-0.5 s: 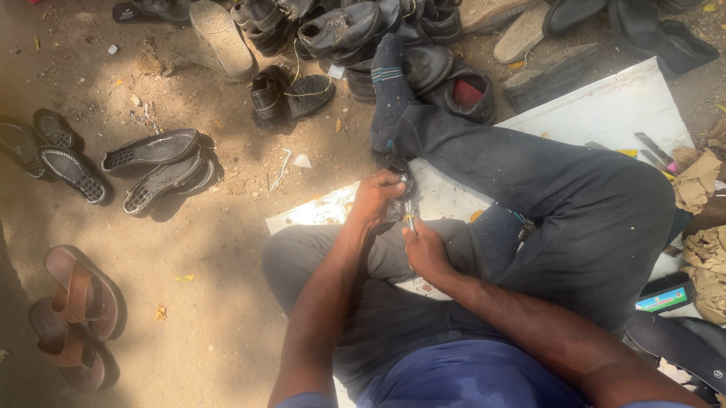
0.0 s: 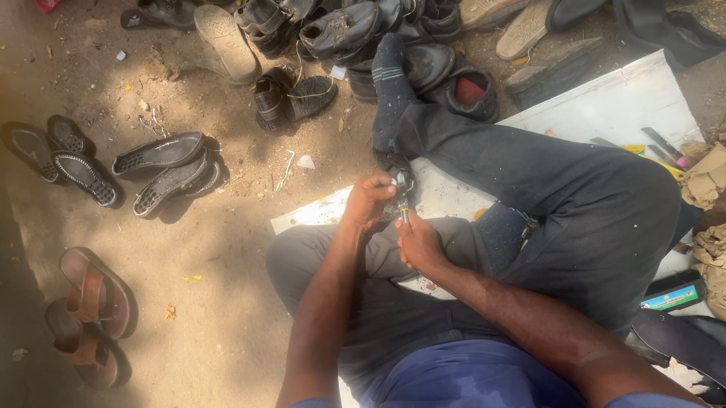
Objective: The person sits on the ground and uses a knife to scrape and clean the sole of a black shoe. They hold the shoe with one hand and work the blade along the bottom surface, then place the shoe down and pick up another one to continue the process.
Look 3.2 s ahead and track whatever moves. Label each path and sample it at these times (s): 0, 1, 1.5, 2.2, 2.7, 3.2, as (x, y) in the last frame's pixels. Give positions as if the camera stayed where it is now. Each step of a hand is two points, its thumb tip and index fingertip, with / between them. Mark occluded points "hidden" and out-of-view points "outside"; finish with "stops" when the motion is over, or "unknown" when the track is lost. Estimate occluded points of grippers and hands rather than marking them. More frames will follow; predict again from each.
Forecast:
knife with a metal blade: (404, 212) (422, 199) (422, 211) (414, 213) (398, 213) (420, 213)
small black shoe with a worn sole: (398, 193) (401, 183) (404, 187) (405, 184) (403, 177) (398, 186)
left hand: (396, 193)/(395, 189) (543, 274)/(568, 260) (408, 197)/(408, 190) (414, 177)/(411, 168) (402, 156)/(400, 154) (393, 189)/(397, 185)
right hand: (398, 226)/(397, 228) (424, 218)/(425, 207) (425, 225)/(420, 228) (407, 223)/(408, 213) (395, 222)/(397, 215) (418, 227)/(418, 230)

